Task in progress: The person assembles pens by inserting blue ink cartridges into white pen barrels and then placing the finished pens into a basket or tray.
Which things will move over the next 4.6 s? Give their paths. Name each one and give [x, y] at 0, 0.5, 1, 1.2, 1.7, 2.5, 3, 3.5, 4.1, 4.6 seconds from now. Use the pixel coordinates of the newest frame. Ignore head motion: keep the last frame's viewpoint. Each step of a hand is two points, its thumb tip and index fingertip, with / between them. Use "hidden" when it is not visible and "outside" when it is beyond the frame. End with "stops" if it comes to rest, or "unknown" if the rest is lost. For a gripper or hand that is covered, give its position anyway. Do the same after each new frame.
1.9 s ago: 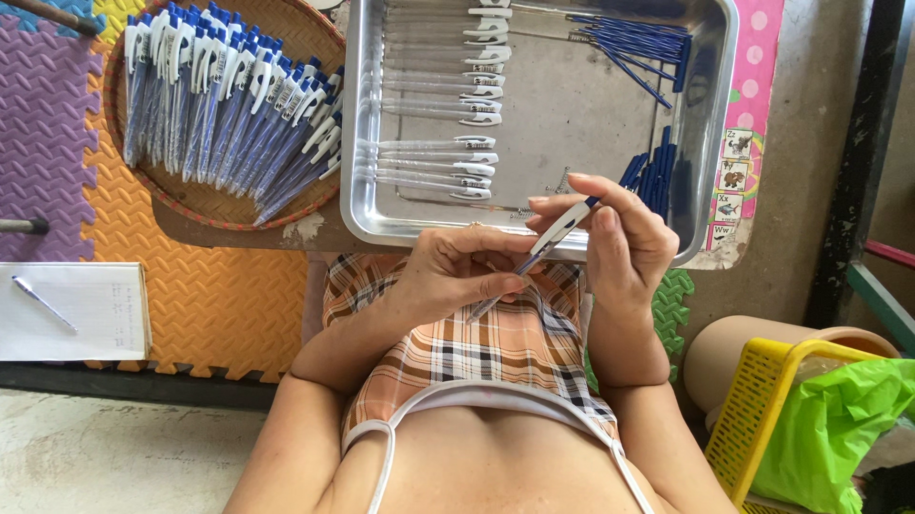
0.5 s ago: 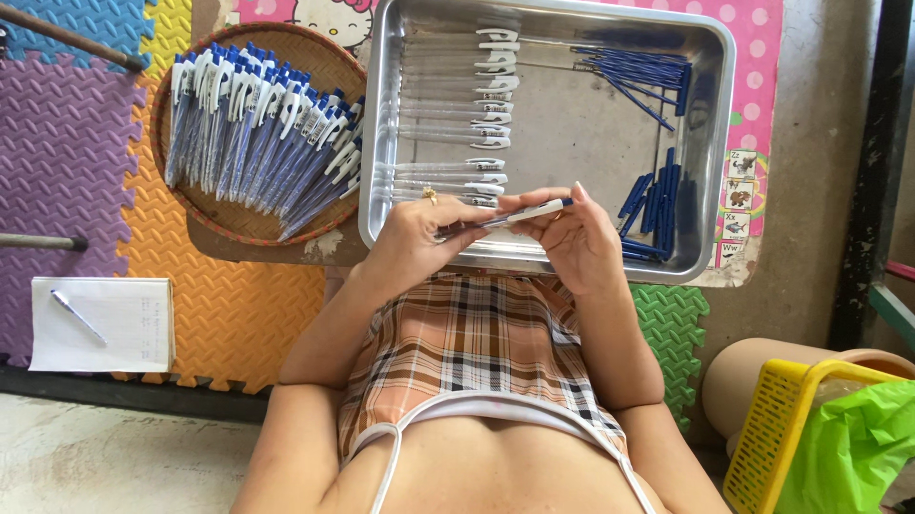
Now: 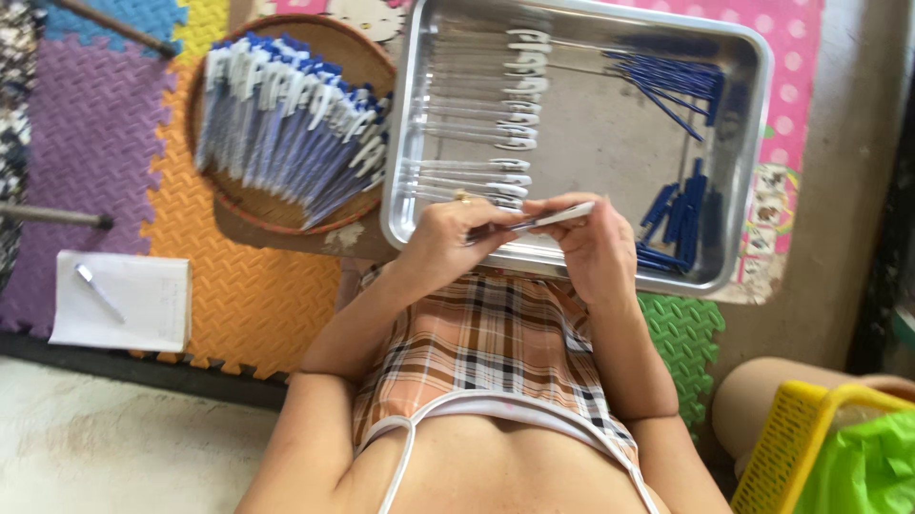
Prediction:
blue and white pen: [529, 223] [533, 220] [269, 124] [276, 125] hidden hidden hidden hidden hidden hidden
blue ink cartridge: [665, 109] [665, 109] [665, 109] [665, 109] [665, 109] [665, 109] [671, 114] [697, 130] [711, 193] [701, 248]
left hand: [517, 233]/[524, 219] [507, 230]/[511, 221] [278, 126]/[265, 108] [276, 128]/[271, 114] [406, 122]/[414, 114] [561, 221]/[566, 214] [587, 191]/[602, 171] [594, 185]/[604, 170] [572, 195]/[594, 188] [583, 226]/[592, 203]
right hand: [590, 210]/[551, 197] [532, 226]/[559, 177] [582, 210]/[604, 161] [582, 209]/[600, 164] [695, 212]/[707, 187] [676, 161]/[674, 145] [692, 133]/[682, 110] [690, 167]/[702, 130] [698, 219]/[703, 205] [736, 258]/[760, 256]

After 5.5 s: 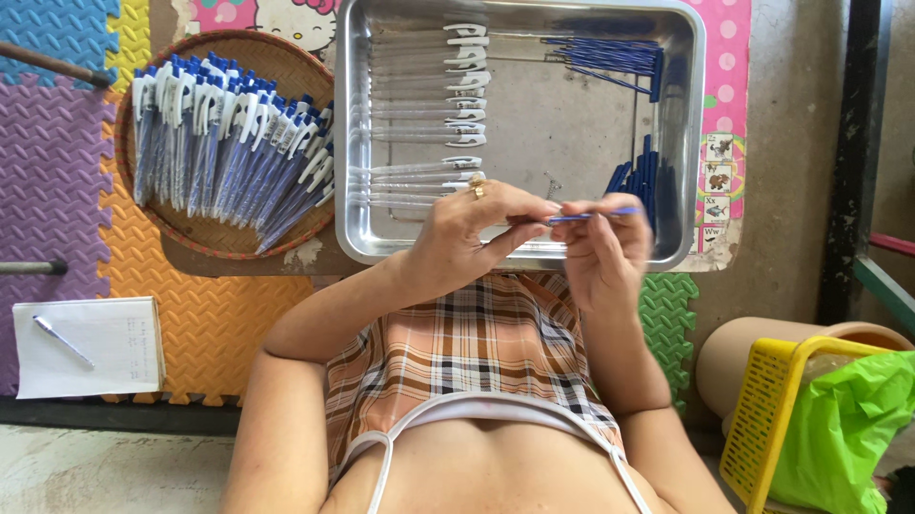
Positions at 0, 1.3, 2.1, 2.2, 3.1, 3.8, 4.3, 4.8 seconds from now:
blue ink cartridge: [583, 216] [590, 208] [553, 208] [546, 206] hidden hidden hidden hidden
clear pen barrel with white clip: hidden [451, 205] [479, 232] [479, 228] [412, 173] [425, 173] [430, 177] [447, 205]
blue pen plunger: hidden hidden hidden hidden [621, 186] [622, 186] [475, 207] [536, 180]
left hand: [544, 229]/[556, 209] [453, 202]/[478, 200] [478, 242]/[499, 222] [476, 238]/[499, 215] [410, 186]/[417, 151] [421, 186]/[433, 156] [444, 206]/[435, 164] [452, 216]/[463, 190]
right hand: [597, 220]/[599, 209] [609, 214]/[615, 203] [550, 216]/[584, 167] [542, 213]/[575, 163] [645, 184]/[635, 172] [609, 196]/[605, 179] [477, 212]/[465, 199] [554, 178]/[540, 173]

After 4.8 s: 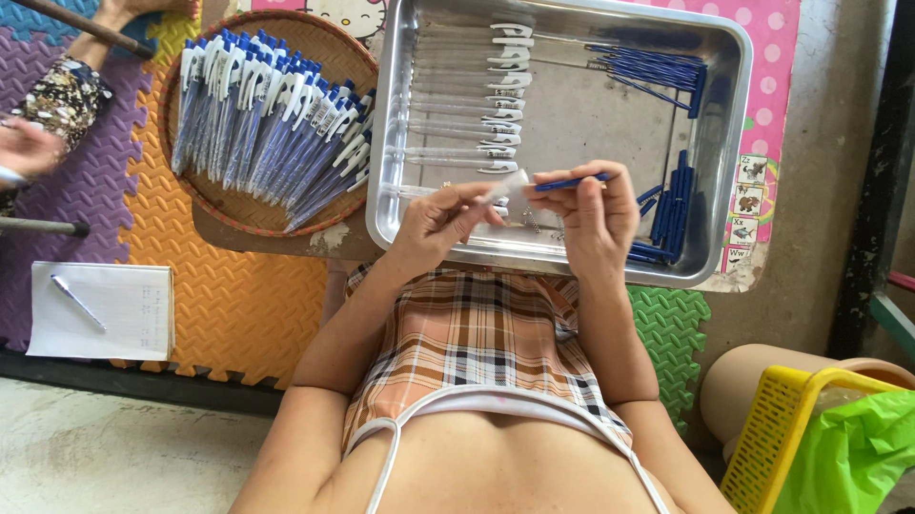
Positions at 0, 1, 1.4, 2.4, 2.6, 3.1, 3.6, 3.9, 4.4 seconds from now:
clear pen barrel with white clip: [479, 200] [495, 223] [498, 221] [528, 243] [537, 240] [526, 244] [526, 259] [542, 252] [537, 244]
blue pen plunger: [572, 183] [572, 201] [566, 200] hidden hidden hidden hidden hidden hidden
left hand: [484, 211]/[498, 186] [497, 229]/[514, 207] [501, 231]/[519, 205] [512, 267]/[537, 231] [525, 266]/[540, 220] [523, 262]/[528, 229] [521, 269]/[530, 253] [531, 272]/[547, 255] [520, 255]/[535, 240]
right hand: [590, 182]/[576, 176] [577, 200]/[570, 193] [554, 203]/[546, 197] [568, 243]/[582, 192] [531, 249]/[596, 182] [541, 242]/[549, 196] [589, 229]/[544, 249] [533, 253]/[543, 223] [560, 239]/[560, 190]

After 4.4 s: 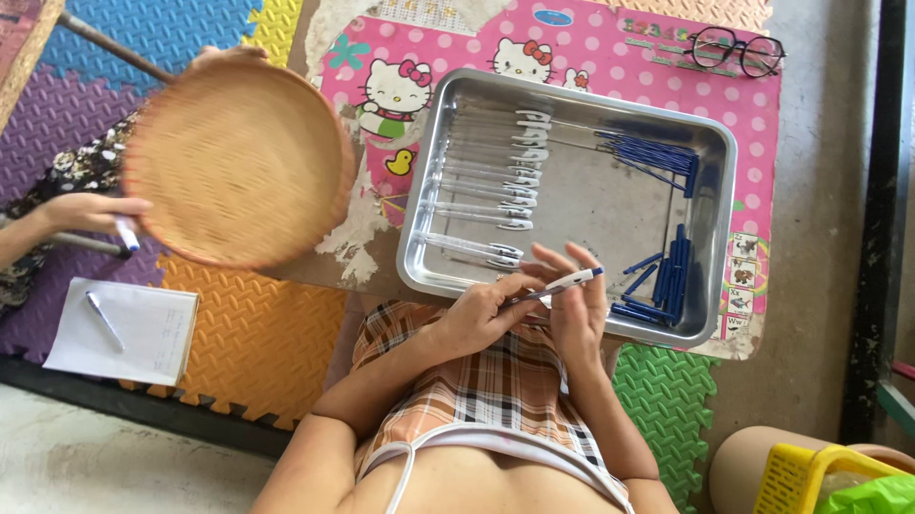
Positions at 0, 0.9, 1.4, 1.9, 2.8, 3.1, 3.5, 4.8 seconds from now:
clear pen barrel with white clip: [549, 290] [319, 200] stops
blue ink cartridge: hidden hidden hidden hidden [649, 155] [654, 146] [619, 269] [586, 277]
left hand: [533, 299]/[547, 288] [328, 217]/[315, 196] [432, 209]/[437, 188] [545, 261]/[543, 244] [570, 239]/[575, 237] [572, 233]/[577, 232] [541, 278]/[547, 272] [530, 275]/[529, 268]
right hand: [570, 287]/[571, 245] [579, 285]/[574, 249] [696, 274]/[693, 264] [667, 266]/[663, 257] [673, 173]/[670, 176] [670, 175]/[670, 164] [602, 278]/[609, 254] [601, 281]/[613, 277]

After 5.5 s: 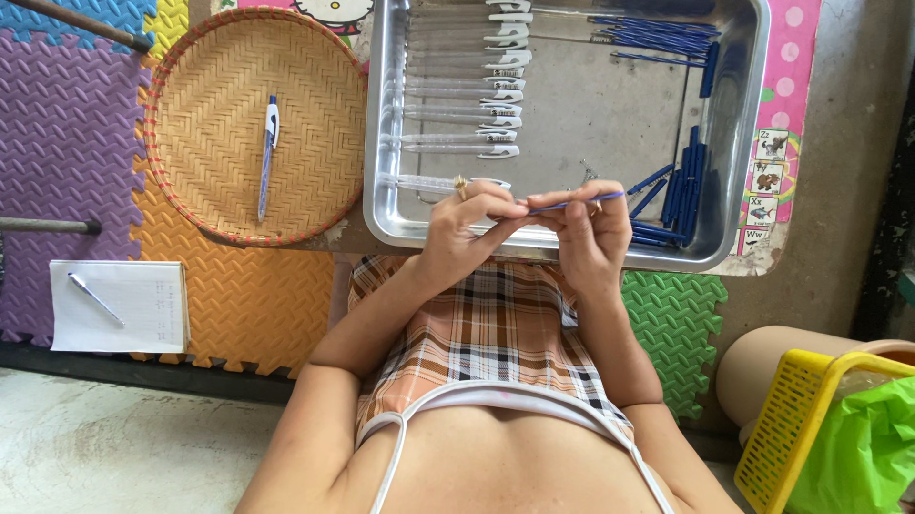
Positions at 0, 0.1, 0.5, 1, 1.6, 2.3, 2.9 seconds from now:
blue ink cartridge: [572, 204] [577, 198] [609, 178] [608, 179] [600, 196] [579, 191] hidden
clear pen barrel with white clip: [450, 187] [450, 187] [453, 191] [452, 185] [467, 198] [510, 233] [505, 231]
left hand: [527, 216]/[525, 211] [529, 211]/[532, 207] [467, 202]/[466, 185] [456, 190]/[461, 181] [466, 197]/[484, 189] [504, 249]/[520, 212] [503, 241]/[515, 204]
right hand: [579, 204]/[584, 195] [585, 199]/[588, 190] [624, 181]/[621, 162] [623, 182]/[620, 161] [620, 200]/[624, 187] [564, 200]/[607, 150] [652, 189]/[644, 184]

